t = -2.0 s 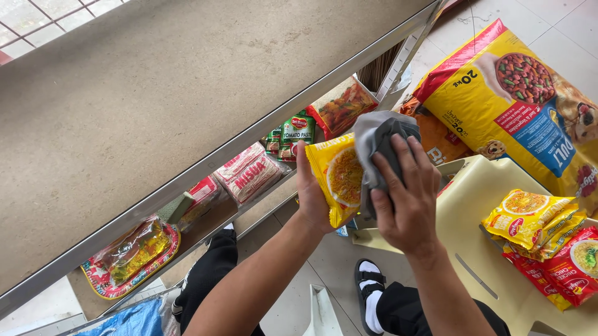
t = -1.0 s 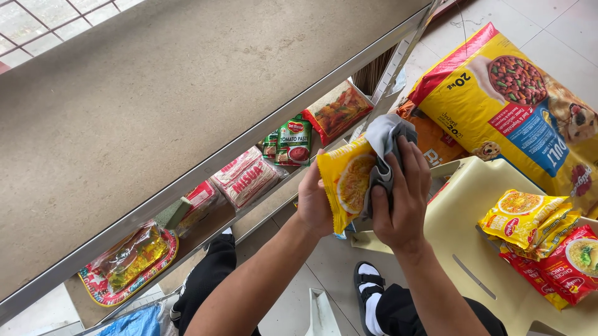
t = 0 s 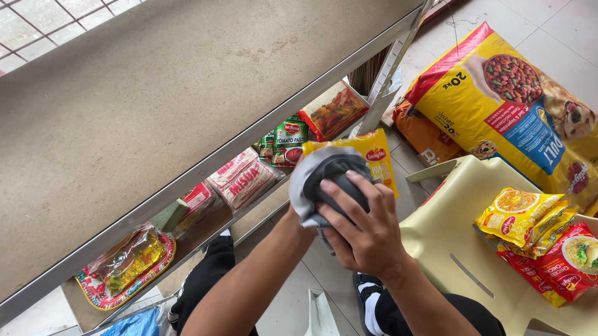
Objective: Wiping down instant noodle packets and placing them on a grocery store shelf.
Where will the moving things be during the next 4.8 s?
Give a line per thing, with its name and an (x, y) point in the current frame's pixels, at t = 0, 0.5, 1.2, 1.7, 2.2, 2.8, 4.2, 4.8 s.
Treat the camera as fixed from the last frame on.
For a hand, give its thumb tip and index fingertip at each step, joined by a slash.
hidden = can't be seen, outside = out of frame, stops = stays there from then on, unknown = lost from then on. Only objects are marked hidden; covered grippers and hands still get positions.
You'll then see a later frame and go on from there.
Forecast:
yellow instant noodle packet: (355, 168) (329, 177) (368, 175) (378, 195) (376, 194) (368, 185) (334, 164) (328, 177)
grey wiping cloth: (330, 187) (367, 161) (386, 159) (394, 178) (402, 215) (414, 198) (365, 162) (362, 168)
left hand: (314, 152)/(337, 156) (286, 144)/(334, 136) (351, 189)/(353, 135) (360, 219)/(364, 152) (364, 207)/(333, 140) (356, 188)/(331, 152) (281, 148)/(340, 140) (311, 160)/(338, 149)
right hand: (325, 225)/(322, 204) (356, 185)/(360, 157) (385, 174)/(369, 153) (397, 175)/(369, 162) (406, 178)/(381, 165) (429, 151)/(398, 135) (353, 203)/(350, 167) (356, 202)/(352, 167)

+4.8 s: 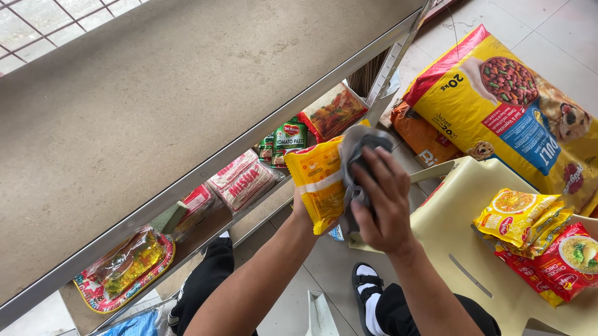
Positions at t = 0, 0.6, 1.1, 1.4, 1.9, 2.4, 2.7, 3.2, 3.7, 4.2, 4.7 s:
yellow instant noodle packet: (329, 177) (319, 170) (319, 166) (332, 158) (330, 170) (331, 178) (332, 180) (315, 187) (322, 191) (340, 189) (344, 172)
grey wiping cloth: (364, 168) (349, 167) (351, 179) (333, 196) (362, 178) (354, 160) (368, 165) (352, 173) (346, 184) (342, 183) (333, 197)
left hand: (313, 160)/(339, 149) (290, 168)/(329, 154) (294, 161)/(334, 148) (295, 159)/(335, 143) (297, 156)/(342, 143) (311, 159)/(350, 148) (305, 164)/(345, 151) (284, 171)/(326, 159) (298, 173)/(335, 166) (311, 169)/(349, 162) (319, 171)/(343, 168)
right hand: (358, 202)/(355, 167) (340, 210)/(334, 184) (346, 220)/(338, 194) (336, 230)/(328, 204) (355, 210)/(353, 182) (340, 196)/(340, 160) (348, 205)/(355, 166) (332, 210)/(343, 164) (332, 220)/(329, 186) (330, 219)/(329, 184) (316, 229)/(310, 195)

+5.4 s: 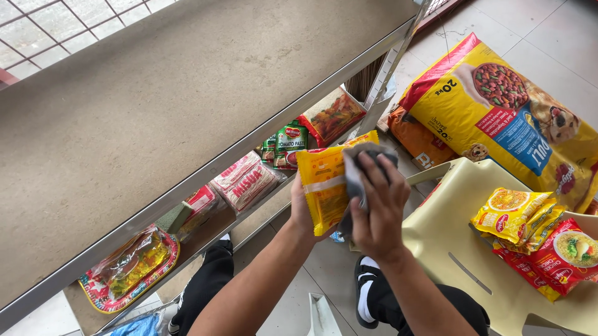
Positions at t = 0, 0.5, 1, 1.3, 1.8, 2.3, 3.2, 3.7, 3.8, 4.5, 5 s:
yellow instant noodle packet: (336, 181) (332, 177) (334, 191) (338, 182) (336, 193) (325, 178) (331, 195) (306, 180) (305, 180) (336, 194) (329, 196)
grey wiping cloth: (366, 175) (335, 212) (360, 176) (337, 192) (368, 186) (335, 212) (371, 181) (363, 183) (361, 192) (341, 191) (353, 182)
left hand: (304, 158)/(348, 155) (295, 152)/(338, 154) (313, 161)/(352, 161) (304, 157)/(347, 169) (303, 156)/(351, 160) (280, 157)/(331, 153) (295, 161)/(344, 161) (264, 157)/(319, 145) (258, 158)/(314, 143) (310, 165)/(352, 160) (302, 164)/(345, 164)
right hand: (352, 201)/(351, 172) (331, 244)/(319, 228) (354, 193)/(347, 170) (327, 223)/(317, 198) (363, 206)/(356, 186) (329, 241)/(317, 224) (368, 188)/(367, 158) (355, 201)/(353, 171) (356, 206)/(355, 180) (337, 214)/(327, 188) (343, 204)/(335, 177)

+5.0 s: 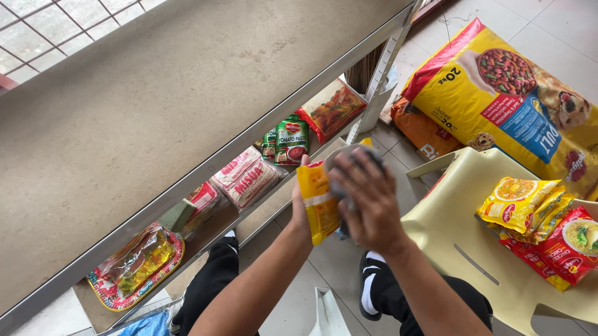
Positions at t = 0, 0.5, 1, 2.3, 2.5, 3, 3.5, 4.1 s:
yellow instant noodle packet: (330, 191) (330, 175) (322, 173) (331, 155) (326, 166) (333, 170) (335, 172) (347, 157)
grey wiping cloth: (352, 177) (333, 196) (332, 188) (330, 192) (366, 161) (377, 159) (365, 159) (334, 190)
left hand: (302, 160)/(345, 159) (303, 169)/(340, 173) (288, 158)/(330, 149) (296, 164)/(327, 149) (291, 158)/(333, 140) (295, 158)/(339, 142) (307, 157)/(349, 143) (316, 162)/(343, 156)
right hand: (343, 199)/(334, 172) (320, 238)/(311, 214) (324, 228)/(327, 183) (325, 221)/(323, 187) (354, 190)/(359, 156) (363, 186)/(361, 153) (357, 191)/(352, 159) (333, 216)/(323, 189)

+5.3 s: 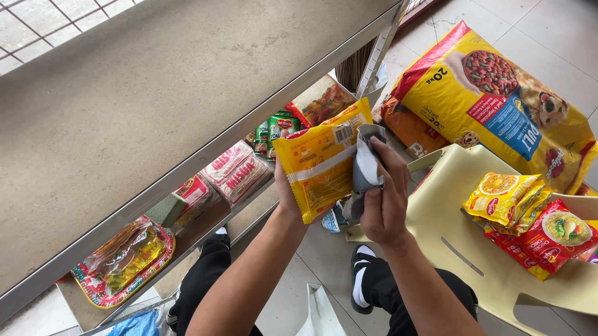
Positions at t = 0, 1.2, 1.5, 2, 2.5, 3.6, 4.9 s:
yellow instant noodle packet: (324, 161) (330, 170) (344, 174) (331, 173) (365, 165) (395, 151) (336, 151)
grey wiping cloth: (367, 168) (375, 165) (330, 182) (356, 173) (378, 177) (450, 156) (332, 162)
left hand: (281, 144)/(331, 131) (293, 143)/(344, 141) (312, 153)/(348, 156) (309, 146)/(352, 145) (360, 165)/(342, 130) (397, 141)/(394, 132) (290, 140)/(332, 139)
right hand: (374, 183)/(368, 154) (373, 177)/(373, 155) (333, 209)/(328, 177) (348, 190)/(354, 157) (379, 187)/(358, 165) (467, 160)/(446, 143) (325, 183)/(315, 156)

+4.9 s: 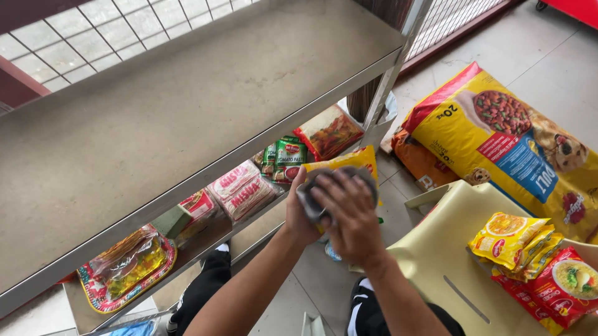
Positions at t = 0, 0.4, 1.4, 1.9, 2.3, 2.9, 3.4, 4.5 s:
yellow instant noodle packet: (342, 182) (340, 181) (338, 198) (331, 197) (336, 190) (337, 191) (333, 187) (333, 204)
grey wiping cloth: (336, 193) (323, 206) (367, 191) (352, 195) (329, 209) (327, 207) (325, 209) (364, 193)
left hand: (299, 170)/(339, 170) (290, 170)/(337, 174) (285, 170)/(341, 172) (290, 171)/(336, 171) (298, 176)/(339, 180) (294, 174)/(333, 176) (287, 172)/(334, 177) (297, 178)/(339, 178)
right hand: (329, 213)/(320, 187) (305, 233)/(296, 208) (376, 193)/(373, 177) (357, 193)/(348, 174) (304, 235)/(303, 204) (313, 228)/(303, 205) (308, 230)/(300, 206) (375, 185)/(371, 179)

